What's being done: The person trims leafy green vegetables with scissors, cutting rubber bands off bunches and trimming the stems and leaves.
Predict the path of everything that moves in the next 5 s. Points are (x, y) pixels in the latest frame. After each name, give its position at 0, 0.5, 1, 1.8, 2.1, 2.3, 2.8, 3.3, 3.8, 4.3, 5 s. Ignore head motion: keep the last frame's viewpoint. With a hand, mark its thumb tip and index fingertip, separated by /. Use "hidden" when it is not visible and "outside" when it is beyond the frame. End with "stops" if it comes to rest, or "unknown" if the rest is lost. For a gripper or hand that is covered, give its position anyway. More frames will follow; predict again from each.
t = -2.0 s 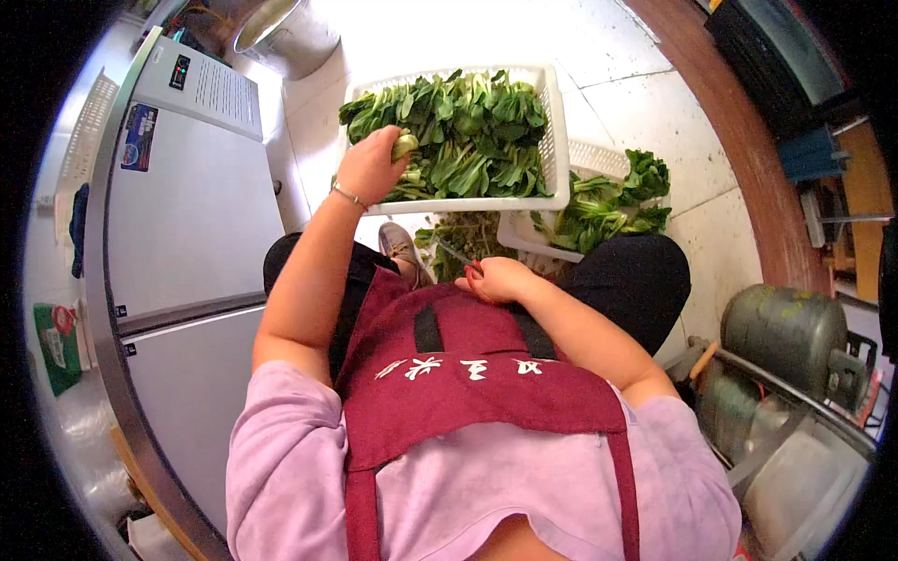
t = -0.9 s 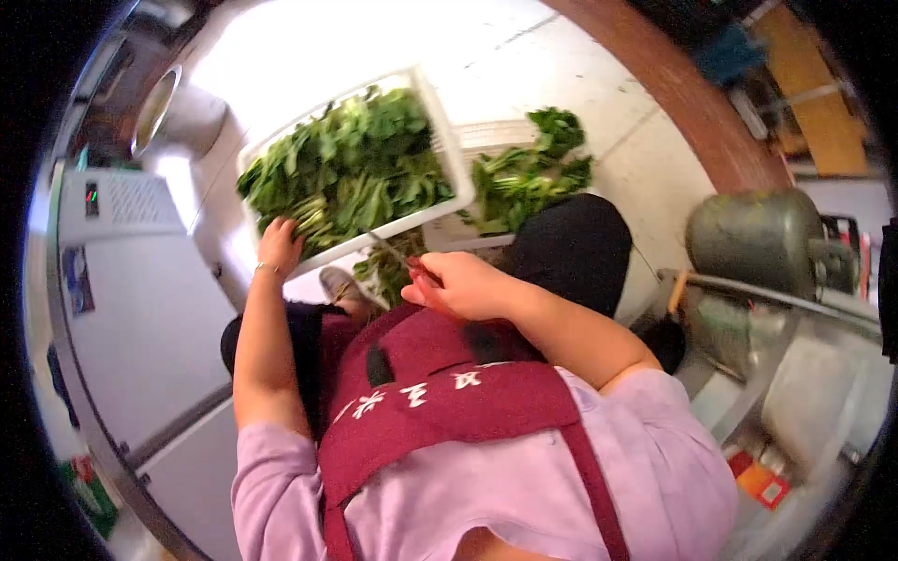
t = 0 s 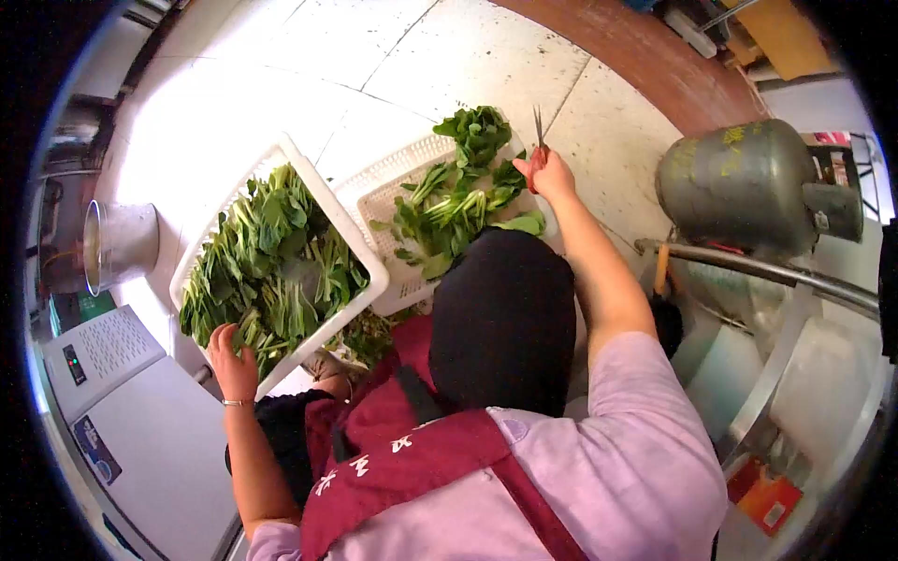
red-handled scissors: (540, 150) (461, 120) (510, 99) (346, 413) (327, 428) (298, 544) (276, 546) (255, 539) (250, 552) (284, 416) (238, 288)
bunch of bok choy: (477, 135) (463, 130) (488, 132) (296, 417) (240, 519) (255, 485) (254, 508) (251, 521) (254, 512) (232, 504) (241, 379)
red rubber band: hidden hidden hidden (301, 326) (228, 401) (232, 375) (244, 399) (237, 420) (324, 449) stops
left hand: (241, 349)/(234, 328) (288, 315)/(288, 301) (291, 335)/(293, 326) (300, 475)/(254, 433) (239, 560)/(197, 490) (237, 518)/(228, 463) (246, 534)/(225, 478) (251, 538)/(233, 495) (243, 520)/(237, 480) (218, 501)/(214, 469) (223, 366)/(239, 345)
right hand: (514, 163)/(537, 157) (466, 146)/(483, 128) (511, 120)/(514, 103) (324, 430)/(306, 407) (332, 454)/(326, 433) outside/(318, 534) outside/(305, 543) (253, 547)/(282, 541) outside/(278, 550) (282, 427)/(307, 426) (225, 315)/(259, 317)

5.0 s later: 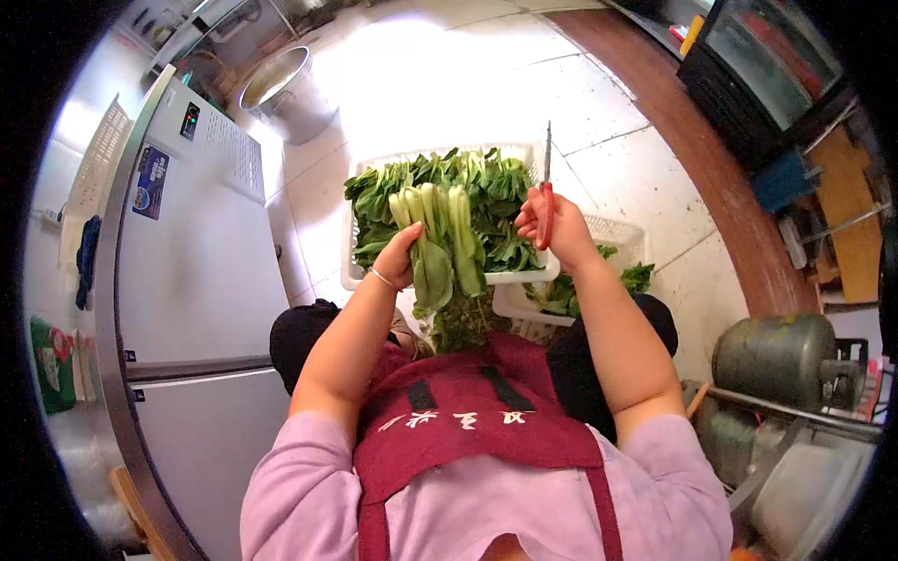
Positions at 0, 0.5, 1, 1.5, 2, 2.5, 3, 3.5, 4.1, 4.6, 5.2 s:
red-handled scissors: (546, 185) (555, 196) (566, 199) (585, 188) (581, 191) (560, 204) (487, 301) (468, 332) (467, 328) (469, 307) (481, 307)
bunch of bok choy: (441, 241) (424, 239) (500, 242) (519, 241) stops
small bok choy plant: hidden hidden hidden hidden (487, 223) (445, 250) (431, 286) (432, 323) (386, 288) (391, 253) (383, 266)
left hand: (418, 225)/(440, 225) (419, 215)/(429, 225) (486, 212)/(500, 225) (469, 224)/(465, 230) (470, 220)/(469, 230) (418, 218)/(432, 213) (437, 265)/(442, 263) (436, 307)/(431, 306) (400, 280)/(389, 274) (415, 256)/(411, 248) (490, 204)/(479, 228)
right hand: (530, 189)/(524, 213) (542, 200)/(534, 223) (554, 201)/(545, 221) (572, 191)/(558, 211) (566, 196)/(557, 216) (544, 212)/(539, 228) (471, 317)/(484, 314) (452, 342)/(480, 356) (453, 339)/(486, 355) (460, 329)/(479, 332) (469, 325)/(483, 320)

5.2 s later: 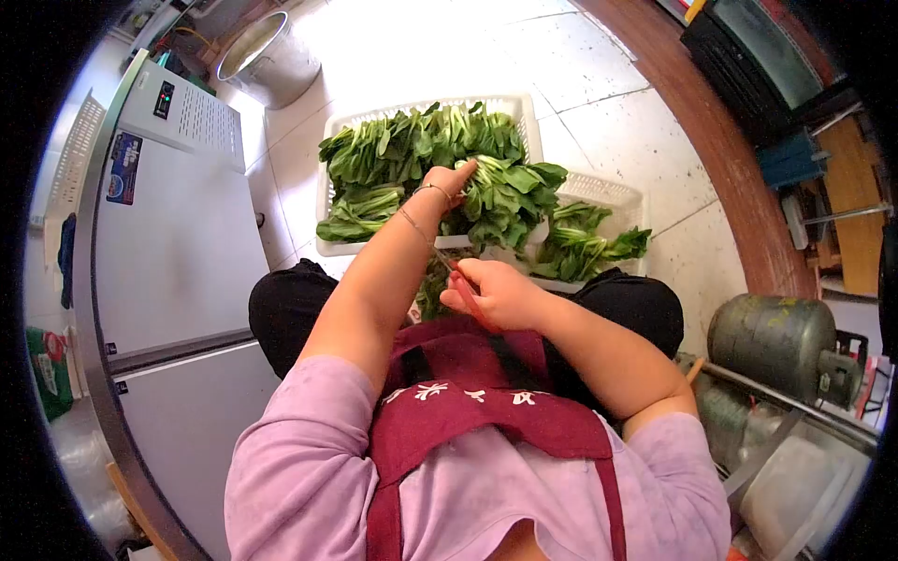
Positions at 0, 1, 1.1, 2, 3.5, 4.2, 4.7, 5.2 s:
red-handled scissors: (456, 275) (456, 272) (461, 269) (488, 226) (554, 173) (484, 227) (494, 212) (490, 217)
small bok choy plant: (484, 174) (462, 179) (447, 175) (455, 265) hidden hidden hidden hidden
small bok choy plant: hidden hidden hidden hidden (465, 183) (408, 240) (432, 261) (437, 247)
left hand: (473, 161)/(461, 186) (417, 168)/(425, 162) (402, 165)/(411, 156) (422, 214)/(428, 217) (452, 170)/(449, 182) (396, 220)/(418, 225) (433, 246)/(442, 244) (442, 246)/(438, 239)
right hand: (442, 297)/(459, 290) (443, 296)/(462, 290) (447, 290)/(464, 286) (469, 264)/(471, 256) (525, 192)/(525, 200) (467, 251)/(476, 253) (474, 238)/(480, 241) (466, 246)/(474, 246)

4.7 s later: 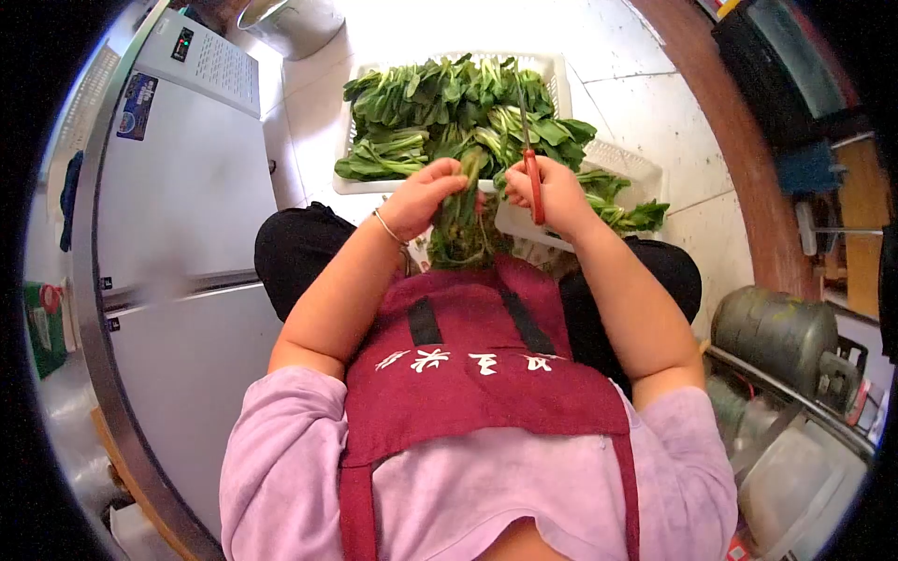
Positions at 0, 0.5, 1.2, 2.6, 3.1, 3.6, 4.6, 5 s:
red-handled scissors: (529, 151) (526, 154) (638, 122) (607, 118) (579, 133) (572, 134) (568, 136) (546, 142)
small bok choy plant: (462, 194) (467, 181) (569, 132) (547, 139) (520, 158) (517, 160) (518, 164) (493, 177)
slender bok choy sprig: hidden hidden (489, 251) (473, 213) (446, 209) (425, 200) (382, 143) hidden
left hand: (464, 178)/(473, 178) (473, 180)/(468, 174) (487, 260)/(492, 251) (470, 202)/(484, 202) (413, 196)/(418, 209) (410, 185)/(428, 174) (375, 152)/(374, 135) (490, 171)/(491, 164)
right hand: (507, 174)/(512, 180) (500, 179)/(507, 182) (599, 127)/(606, 122) (573, 129)/(578, 129) (542, 148)/(548, 147) (536, 153)/(543, 156) (534, 157)/(548, 161) (515, 162)/(520, 165)

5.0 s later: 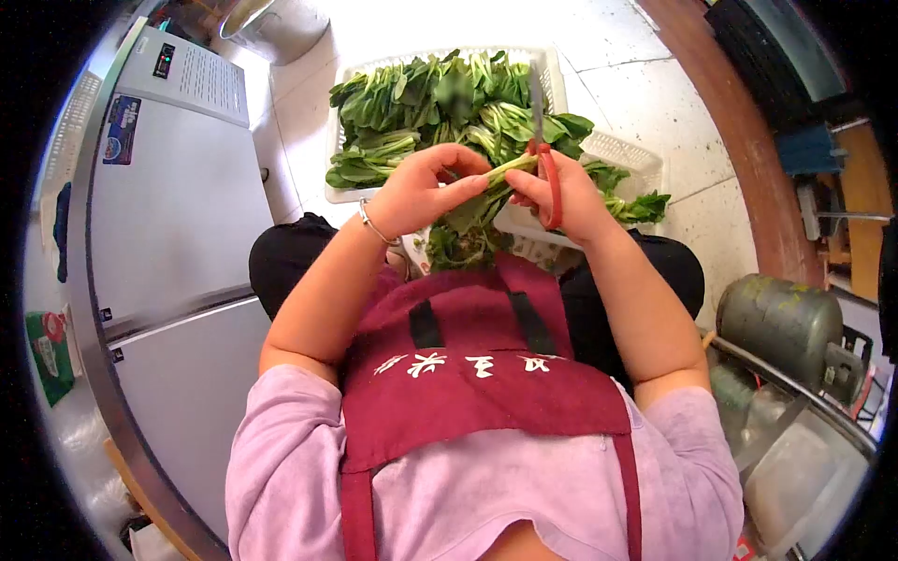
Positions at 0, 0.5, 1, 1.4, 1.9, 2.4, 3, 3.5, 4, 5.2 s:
red-handled scissors: (540, 146) (536, 157) (540, 163) (529, 170) (576, 150) (523, 178) (508, 216) (488, 231) (470, 259) (473, 210)
small bok choy plant: (485, 187) (484, 201) (486, 196) (472, 187) (453, 180) (485, 200) (427, 158) (421, 192) (415, 238) (442, 248)
left hand: (482, 181)/(483, 172) (481, 190)/(488, 190) (482, 186)/(497, 185) (466, 173)/(479, 172) (446, 168)/(458, 165) (482, 208)/(493, 183) (425, 163)/(430, 150) (425, 197)/(423, 195) (418, 240)/(424, 239) (440, 252)/(445, 254)
right hand: (508, 170)/(513, 172) (509, 178)/(511, 189) (511, 188)/(517, 199) (507, 215)/(514, 211) (547, 188)/(545, 184) (511, 212)/(508, 202) (488, 240)/(511, 229) (470, 251)/(499, 263) (455, 271)/(488, 291) (462, 243)/(466, 242)

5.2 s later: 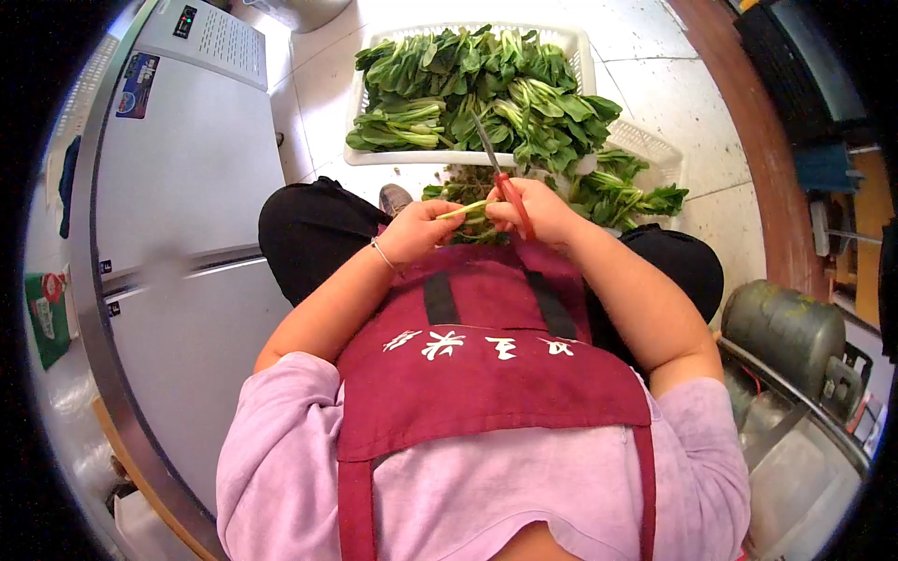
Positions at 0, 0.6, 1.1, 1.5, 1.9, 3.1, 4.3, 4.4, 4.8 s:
red-handled scissors: (501, 177) (498, 199) (493, 202) (500, 188) (518, 185) (636, 108) (564, 143) (557, 145) (571, 130)
small bok choy plant: (464, 213) (388, 111) (396, 105) hidden hidden hidden hidden hidden hidden
small bok choy plant: hidden hidden hidden hidden (530, 103) hidden (505, 173) (509, 180) (523, 178)
left hand: (463, 218)/(467, 221) (393, 109)/(393, 101) (382, 73)/(385, 69) (511, 80)/(503, 92) (514, 88)/(510, 99) (503, 175)/(496, 168) (497, 152)/(500, 102) (499, 164)/(505, 112) (513, 159)/(516, 118)
right hand: (487, 208)/(490, 209) (501, 219)/(519, 219) (497, 217)/(507, 211) (506, 207)/(514, 196) (519, 204)/(531, 192) (607, 111)/(598, 119) (541, 171)/(548, 166) (533, 170)/(541, 165) (543, 161)/(547, 159)

